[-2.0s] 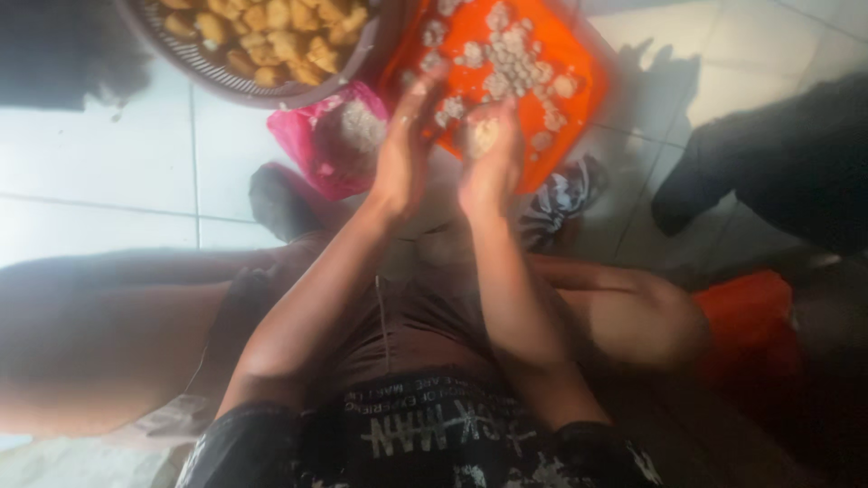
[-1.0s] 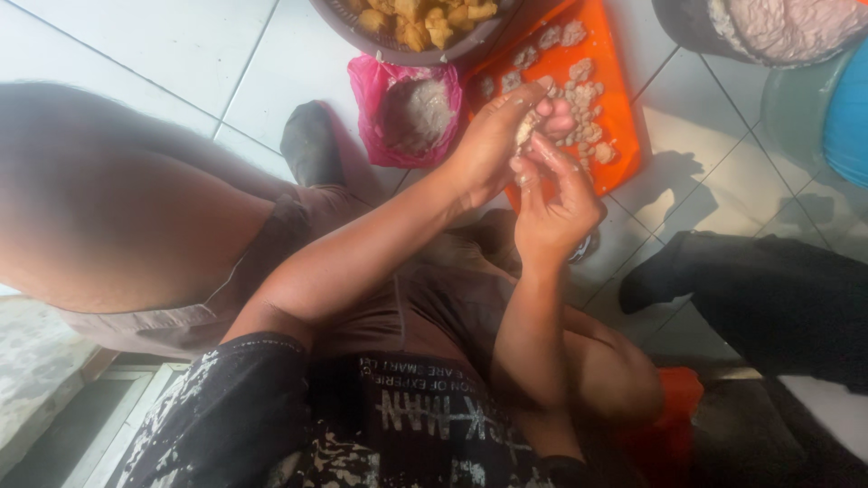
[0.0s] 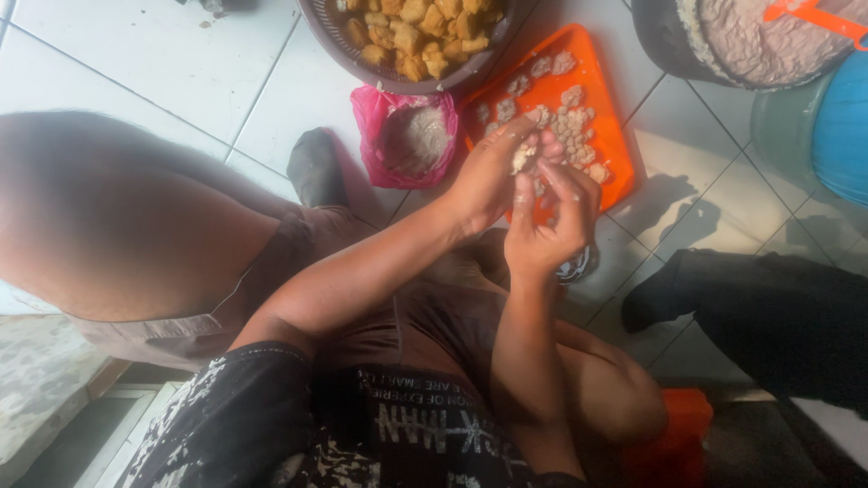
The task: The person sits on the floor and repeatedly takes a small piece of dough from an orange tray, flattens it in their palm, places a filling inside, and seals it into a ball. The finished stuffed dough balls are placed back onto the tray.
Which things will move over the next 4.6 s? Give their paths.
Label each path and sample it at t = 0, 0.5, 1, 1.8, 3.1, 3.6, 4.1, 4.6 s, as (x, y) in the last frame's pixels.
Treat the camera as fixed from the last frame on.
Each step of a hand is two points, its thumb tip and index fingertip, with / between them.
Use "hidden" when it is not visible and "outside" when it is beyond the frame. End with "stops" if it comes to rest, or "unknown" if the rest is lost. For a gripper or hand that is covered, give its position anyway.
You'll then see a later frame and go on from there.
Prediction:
pale dough piece: (523, 156) (525, 151) (519, 156) hidden (532, 228) stops
pale dough piece: hidden hidden hidden hidden (589, 195) (533, 156) (484, 161) (470, 154)
left hand: (525, 119)/(534, 135) (518, 117)/(528, 129) (524, 124)/(535, 132) (544, 164)/(551, 154) (493, 150)/(501, 146) (464, 104)/(491, 109) (453, 101)/(491, 100) (477, 107)/(491, 128)
right hand: (528, 175)/(544, 166) (528, 174)/(535, 163) (569, 175)/(591, 150) (556, 196)/(553, 198) (612, 173)/(605, 167) (549, 141)/(538, 134) (500, 153)/(481, 150) (487, 165)/(522, 137)

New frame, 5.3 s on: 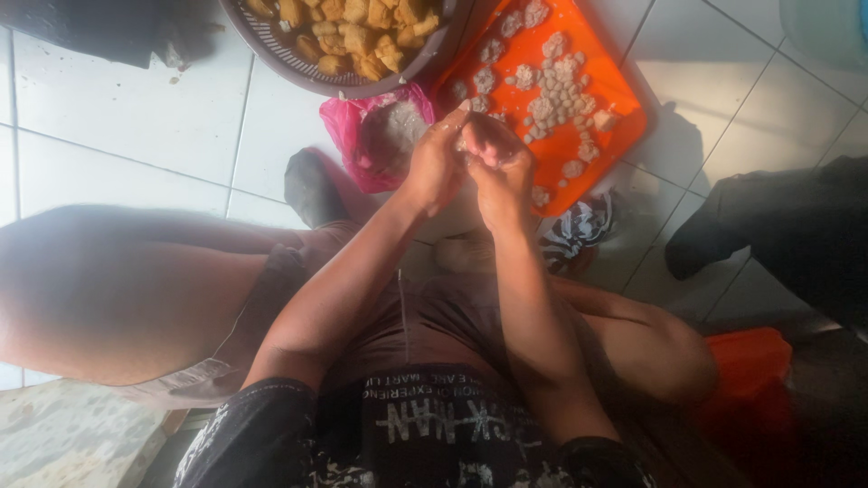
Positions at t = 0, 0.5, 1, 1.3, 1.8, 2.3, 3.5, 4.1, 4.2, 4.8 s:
pale dough piece: (464, 146) (436, 140) (435, 141) (436, 141) (436, 142) (440, 139) hidden (445, 119) stops
left hand: (458, 105)/(470, 144) (429, 97)/(442, 121) (428, 99)/(441, 120) (428, 101)/(446, 118) (424, 99)/(446, 117) (428, 96)/(457, 113) (446, 90)/(467, 118) (431, 81)/(443, 103) (428, 80)/(440, 103) (447, 84)/(461, 112)
right hand: (468, 161)/(469, 121) (504, 133)/(511, 96) (529, 138)/(530, 99) (525, 136)/(533, 104) (536, 134)/(547, 109) (531, 117)/(536, 107) (454, 134)/(451, 126) (466, 138)/(453, 125) (475, 135)/(465, 122) (463, 133)/(463, 124)

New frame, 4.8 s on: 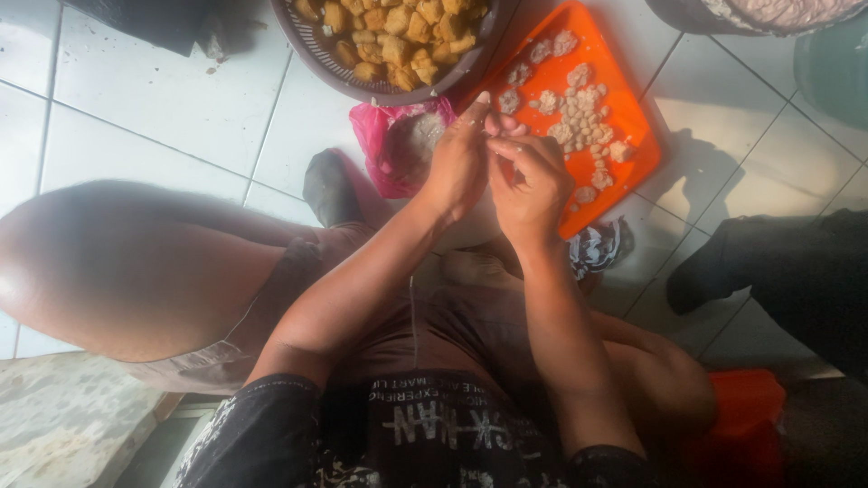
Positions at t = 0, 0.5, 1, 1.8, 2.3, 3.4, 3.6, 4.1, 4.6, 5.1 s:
pale dough piece: (475, 132) (476, 128) (485, 138) (489, 146) (493, 150) (474, 142) (479, 140) (484, 150) stops
left hand: (479, 100)/(490, 128) (462, 100)/(478, 118) (473, 115)/(494, 124) (478, 125)/(496, 133) (477, 121)/(495, 132) (470, 110)/(495, 113) (473, 109)/(495, 118) (477, 112)/(496, 131) (478, 123)/(504, 133) (483, 130)/(511, 137)
right hand: (492, 148)/(494, 140) (477, 172)/(477, 135) (485, 154)/(487, 141) (486, 157)/(494, 146) (519, 141)/(528, 138) (542, 154)/(524, 130) (507, 153)/(512, 143) (492, 160)/(490, 149) (497, 177)/(505, 148) (494, 165)/(499, 161)

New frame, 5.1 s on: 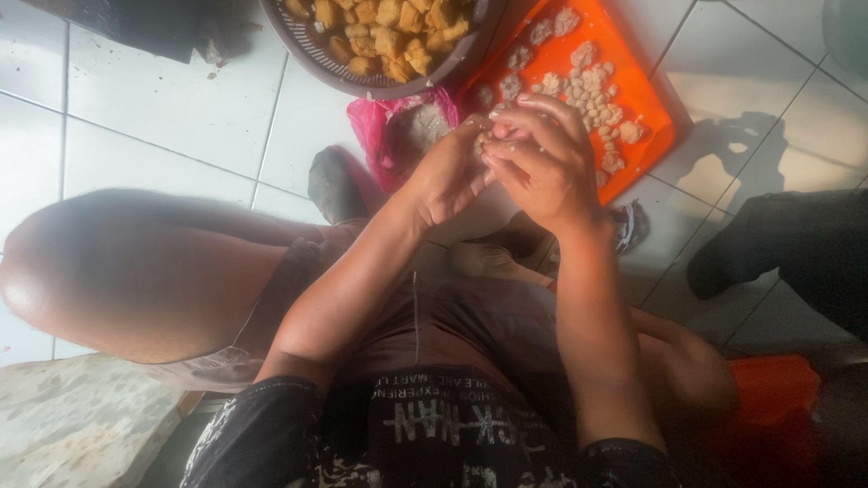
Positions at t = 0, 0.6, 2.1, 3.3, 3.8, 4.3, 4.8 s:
pale dough piece: hidden hidden hidden hidden hidden (583, 163) (538, 128)
left hand: (479, 118)/(508, 124) (478, 119)/(504, 117) (521, 132)/(532, 118) (513, 135)/(519, 121) (509, 143)/(512, 132) (481, 134)/(501, 125) (462, 129)/(490, 120)
right hand: (489, 154)/(493, 149) (472, 162)/(482, 144) (616, 118)/(597, 134) (555, 137)/(563, 136) (537, 159)/(550, 148) (611, 138)/(594, 146) (573, 122)/(549, 117)

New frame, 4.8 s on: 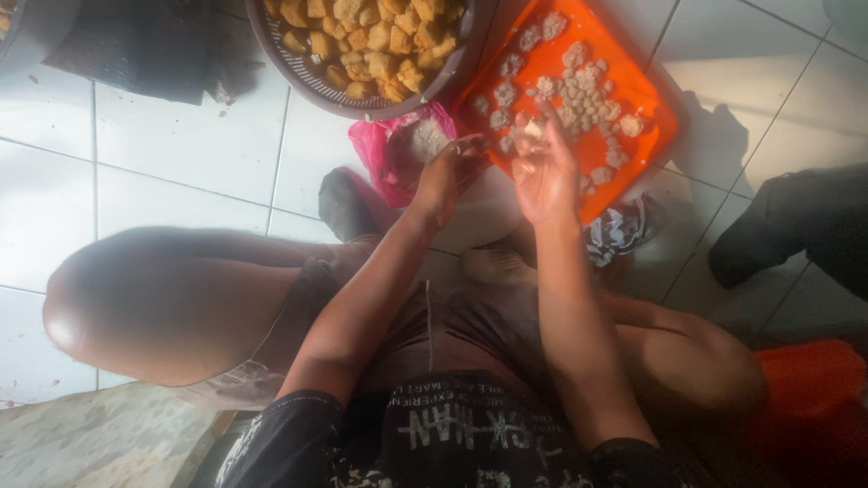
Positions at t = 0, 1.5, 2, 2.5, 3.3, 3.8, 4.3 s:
pale dough piece: (533, 131) hidden (458, 158) (432, 152) (440, 159) (462, 153) (470, 155)
left hand: (460, 140)/(486, 129) (474, 125)/(483, 162) (448, 114)/(458, 139) (420, 110)/(427, 128) (430, 120)/(437, 141) (450, 113)/(464, 134) (461, 116)/(485, 130)
right hand: (567, 122)/(543, 120) (482, 177)/(488, 139) (482, 170)/(487, 115) (589, 133)/(606, 117) (572, 123)/(574, 120) (571, 120)/(574, 114) (488, 165)/(479, 141)

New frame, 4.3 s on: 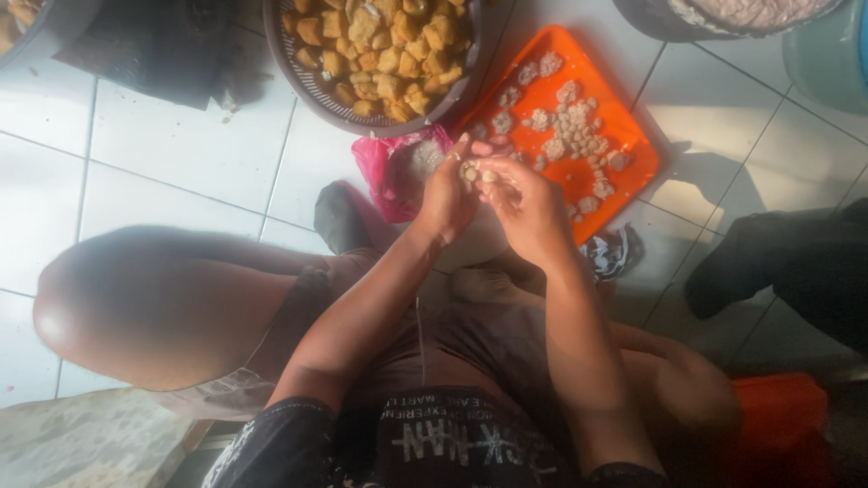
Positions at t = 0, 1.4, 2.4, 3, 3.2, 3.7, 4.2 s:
pale dough piece: (469, 176) hidden (456, 161) (456, 156) (458, 156) (461, 163) (467, 168)
small beige filling pellets: (487, 176) hidden (454, 161) hidden hidden hidden hidden
left hand: (463, 139)/(485, 154) (463, 141)/(480, 157) (441, 126)/(453, 144) (433, 126)/(455, 142) (436, 131)/(454, 147) (438, 135)/(463, 140) (453, 147)/(474, 153)
right hand: (488, 187)/(481, 163) (481, 186)/(476, 175) (551, 134)/(554, 123) (457, 182)/(452, 161) (462, 180)/(456, 161) (465, 192)/(472, 163) (482, 168)/(484, 159)

